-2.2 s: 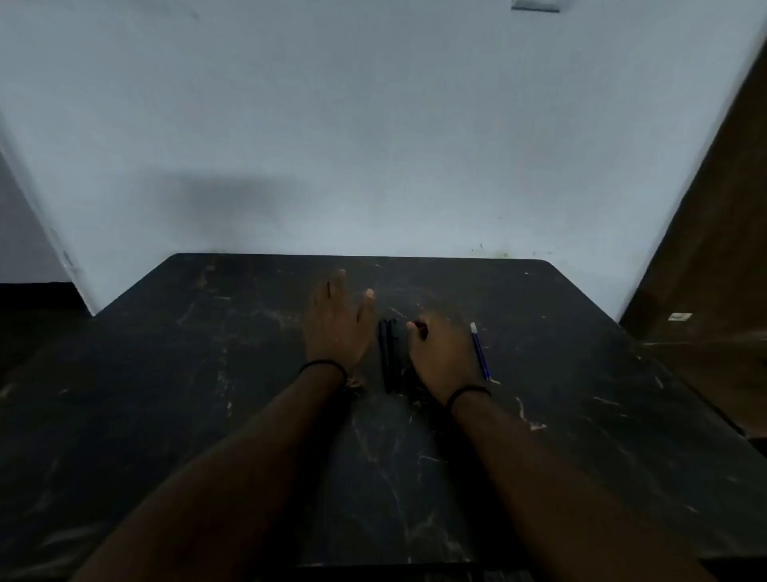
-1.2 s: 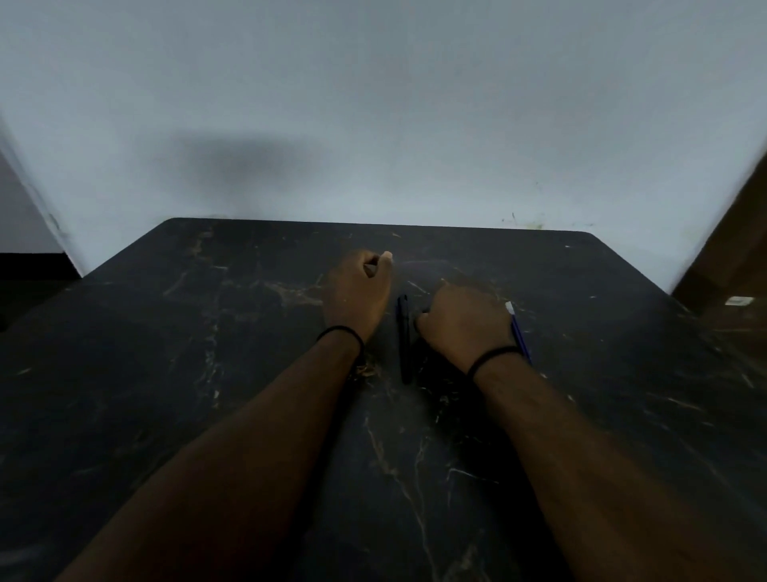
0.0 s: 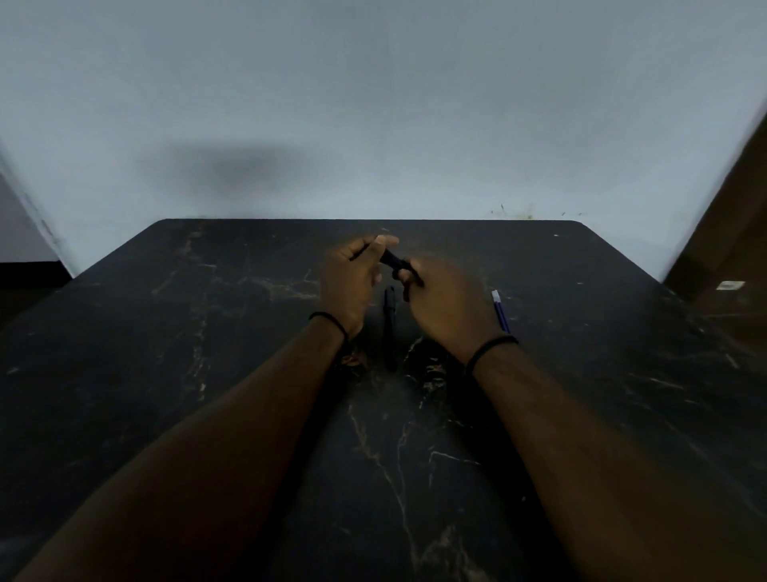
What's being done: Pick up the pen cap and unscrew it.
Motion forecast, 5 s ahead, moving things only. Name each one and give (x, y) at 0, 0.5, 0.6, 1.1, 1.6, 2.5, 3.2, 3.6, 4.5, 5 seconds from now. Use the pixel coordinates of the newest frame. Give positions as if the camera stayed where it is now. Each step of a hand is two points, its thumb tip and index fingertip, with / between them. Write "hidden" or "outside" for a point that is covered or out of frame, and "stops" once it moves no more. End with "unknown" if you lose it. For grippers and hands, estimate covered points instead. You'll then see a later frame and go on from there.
black pen barrel: (410, 272) (409, 270) (408, 270) (408, 277) (409, 287) (422, 265) (397, 284) (390, 276) stops
black pen cap: (388, 258) (382, 253) (381, 253) (375, 255) (327, 284) hidden hidden hidden hidden hidden
black pen grip with blue tip: hidden hidden hidden hidden (388, 277) (402, 241) (374, 243) (373, 239) (368, 246) (364, 246)
left hand: (378, 241)/(391, 245) (373, 243)/(388, 239) (372, 244)/(387, 241) (364, 245)/(378, 240) (332, 249)/(321, 282) (365, 238)/(375, 245) (373, 243)/(397, 236) (371, 241)/(385, 239) (365, 241)/(378, 236) (362, 245)/(373, 240)
right hand: (408, 265)/(408, 282) (402, 261)/(407, 285) (399, 261)/(405, 286) (395, 263)/(413, 300) (393, 275)/(419, 307) (419, 253)/(412, 269) (391, 260)/(370, 282) (390, 260)/(383, 286) (389, 273)/(385, 284) (389, 278)/(392, 282)

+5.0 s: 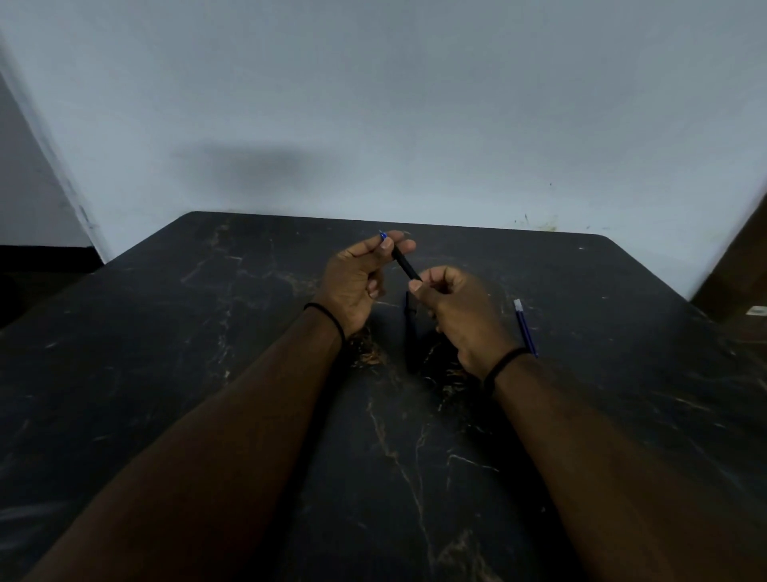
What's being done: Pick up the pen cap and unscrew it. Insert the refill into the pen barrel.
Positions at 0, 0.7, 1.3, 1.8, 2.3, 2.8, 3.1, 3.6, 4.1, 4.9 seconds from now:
black pen barrel: (418, 282) (422, 291) (421, 284) (422, 286) (430, 283) (436, 289) (442, 290) (446, 287) (449, 288) (451, 273)
black pen grip with blue tip: (392, 247) (394, 249) (395, 249) (400, 252) (402, 253) (364, 245) hidden hidden hidden (357, 294)
blue ink refill: hidden hidden hidden hidden hidden (405, 276) (413, 274) (416, 271) (420, 267) (466, 217)
left hand: (389, 246)/(401, 241) (390, 246)/(402, 241) (392, 247)/(404, 241) (396, 250)/(408, 244) (397, 252)/(408, 246) (355, 228)/(367, 233) (354, 232)/(349, 247) (383, 290)/(363, 294) (366, 270)/(345, 273) (445, 293)/(450, 292)
right hand: (415, 280)/(417, 284) (418, 269)/(414, 286) (422, 267)/(412, 288) (419, 269)/(409, 285) (414, 276)/(415, 273) (419, 282)/(417, 302) (428, 279)/(426, 298) (430, 278)/(428, 294) (430, 275)/(428, 291) (464, 231)/(463, 232)

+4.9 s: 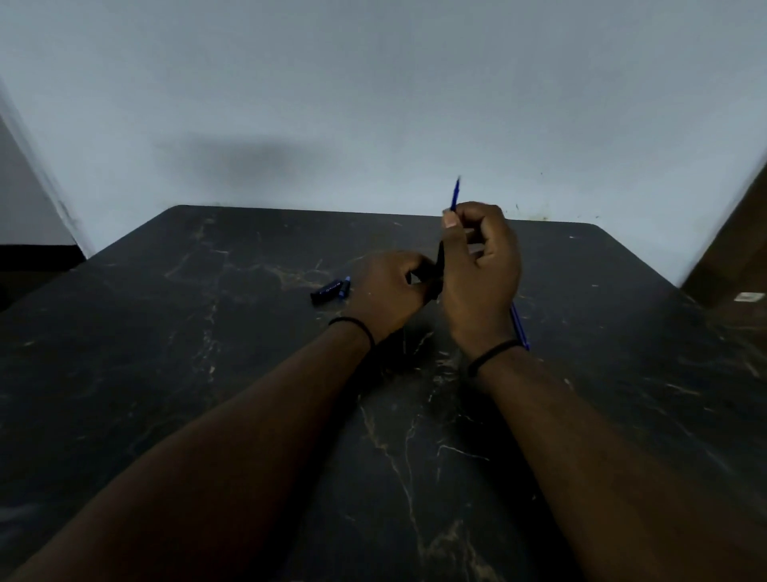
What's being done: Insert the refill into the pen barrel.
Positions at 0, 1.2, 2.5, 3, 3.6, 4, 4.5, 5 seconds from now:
black pen barrel: (440, 262) (430, 259) (428, 258) (427, 258) (420, 251) (418, 253) (423, 254) (428, 261)
blue ink refill: (454, 204) (530, 303) hidden hidden hidden hidden hidden hidden
blue ink refill: (521, 328) (521, 328) (471, 295) (476, 279) (490, 231) (493, 223) (499, 225) (504, 226)
blue ink refill: (518, 328) (518, 328) (474, 298) (482, 319) stops
left hand: (435, 283)/(440, 281) (436, 271)/(428, 281) (433, 271)/(427, 273) (433, 271)/(427, 273) (424, 263)/(415, 266) (423, 265)/(413, 270) (427, 264)/(420, 262) (433, 268)/(429, 259)
right hand: (453, 218)/(452, 219) (524, 301)/(539, 323) (466, 293)/(485, 296) (470, 287)/(480, 299) (480, 234)/(505, 193) (492, 224)/(497, 189) (476, 226)/(458, 222) (485, 229)/(478, 228)

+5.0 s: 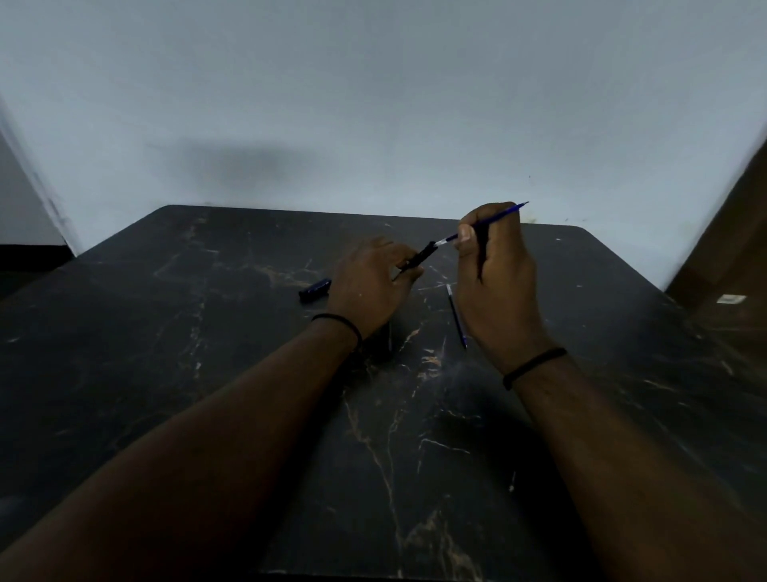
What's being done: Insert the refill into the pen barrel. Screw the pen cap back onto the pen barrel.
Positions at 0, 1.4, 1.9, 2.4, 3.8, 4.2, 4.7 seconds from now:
black pen barrel: (415, 260) (445, 285) (441, 288) (438, 291) (445, 284) (449, 283) (452, 277)
blue ink refill: (481, 223) (446, 229) (440, 232) (436, 236) (415, 268) (425, 269) (422, 264)
left hand: (419, 267)/(415, 258) (344, 280)/(328, 274) (350, 280)/(335, 277) (355, 267)/(330, 272) (386, 242)/(387, 250) (404, 251)/(407, 255) (404, 250)/(404, 255)
right hand: (467, 228)/(461, 228) (439, 251)/(445, 242) (437, 254)/(442, 247) (432, 258)/(437, 249) (421, 277)/(419, 265) (422, 279)/(435, 275) (426, 269)/(434, 265)

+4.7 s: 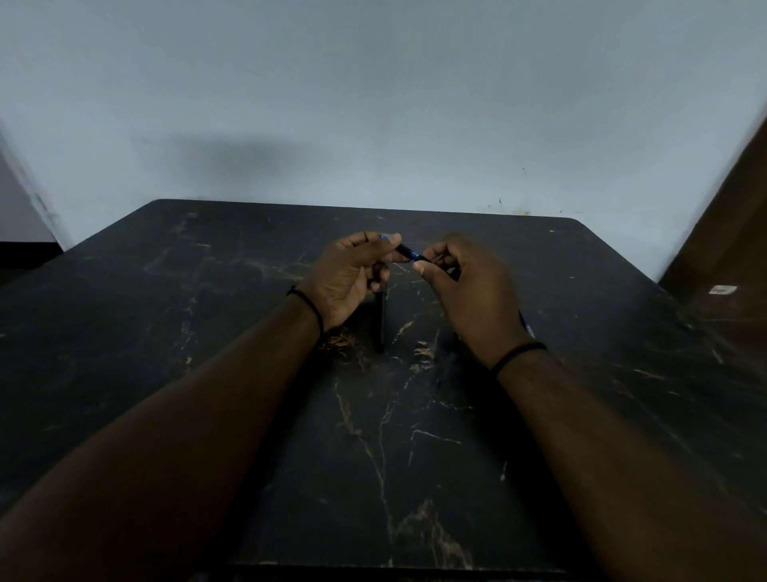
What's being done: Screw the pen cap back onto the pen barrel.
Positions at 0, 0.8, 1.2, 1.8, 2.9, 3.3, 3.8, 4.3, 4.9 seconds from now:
black pen barrel: (445, 269) (440, 273) (440, 273) (444, 270) (437, 275) (442, 269) (433, 275) (421, 280) (432, 272)
black pen grip with blue tip: (400, 248) (395, 249) (395, 249) (395, 250) (397, 251) (397, 250) (395, 243) (392, 239) (402, 232)
left hand: (396, 242)/(396, 247) (390, 242)/(394, 242) (389, 242)/(394, 243) (390, 243)/(395, 244) (391, 246)/(398, 246) (390, 243)/(397, 244) (400, 236)/(406, 240) (395, 236)/(405, 240) (344, 258)/(310, 257)
right hand: (418, 261)/(426, 257) (419, 271)/(431, 268) (419, 273)/(431, 270) (426, 257)/(435, 287) (413, 276)/(433, 260) (420, 265)/(429, 271) (413, 269)/(422, 283) (409, 270)/(401, 284) (418, 259)/(415, 285)

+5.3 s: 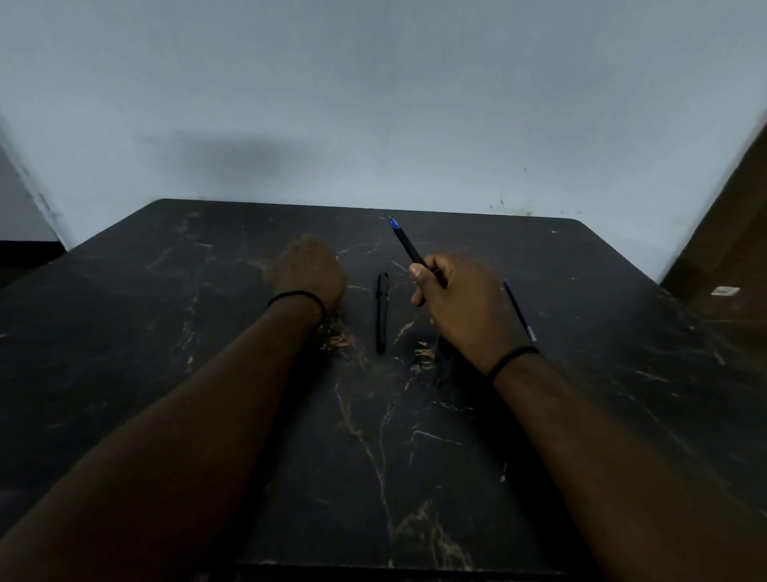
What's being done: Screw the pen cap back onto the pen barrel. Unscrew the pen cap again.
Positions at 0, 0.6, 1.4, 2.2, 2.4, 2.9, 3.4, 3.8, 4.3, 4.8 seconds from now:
black pen barrel: (430, 274) (421, 283) (422, 281) (429, 276) (434, 277) (422, 290) hidden hidden hidden (393, 326)
black pen cap: hidden (351, 243) (390, 257) (391, 247) (395, 258) (407, 274) (397, 284) (398, 284) (397, 274) hidden
black pen grip with blue tip: (400, 234) (382, 260) hidden hidden hidden hidden hidden hidden hidden hidden
black capped pen: (381, 313) (381, 313) (381, 313) (381, 313) (381, 313) (382, 313) (357, 297) (357, 296) (358, 291) (378, 242)
left hand: (328, 259)/(315, 261) (339, 229)/(348, 230) (382, 232)/(379, 247) (373, 222)/(385, 240) (357, 228)/(366, 252) (386, 280)/(368, 287) (362, 263)/(348, 279) (361, 259)/(350, 280) (361, 254)/(350, 276) (378, 228)/(383, 237)
right hand: (418, 261)/(417, 285) (405, 276)/(401, 279) (404, 270)/(406, 272) (416, 269)/(418, 283) (419, 273)/(423, 289) (418, 283)/(437, 315) (390, 291)/(409, 290) (390, 291)/(410, 289) (395, 269)/(413, 283) (381, 265)/(387, 283)

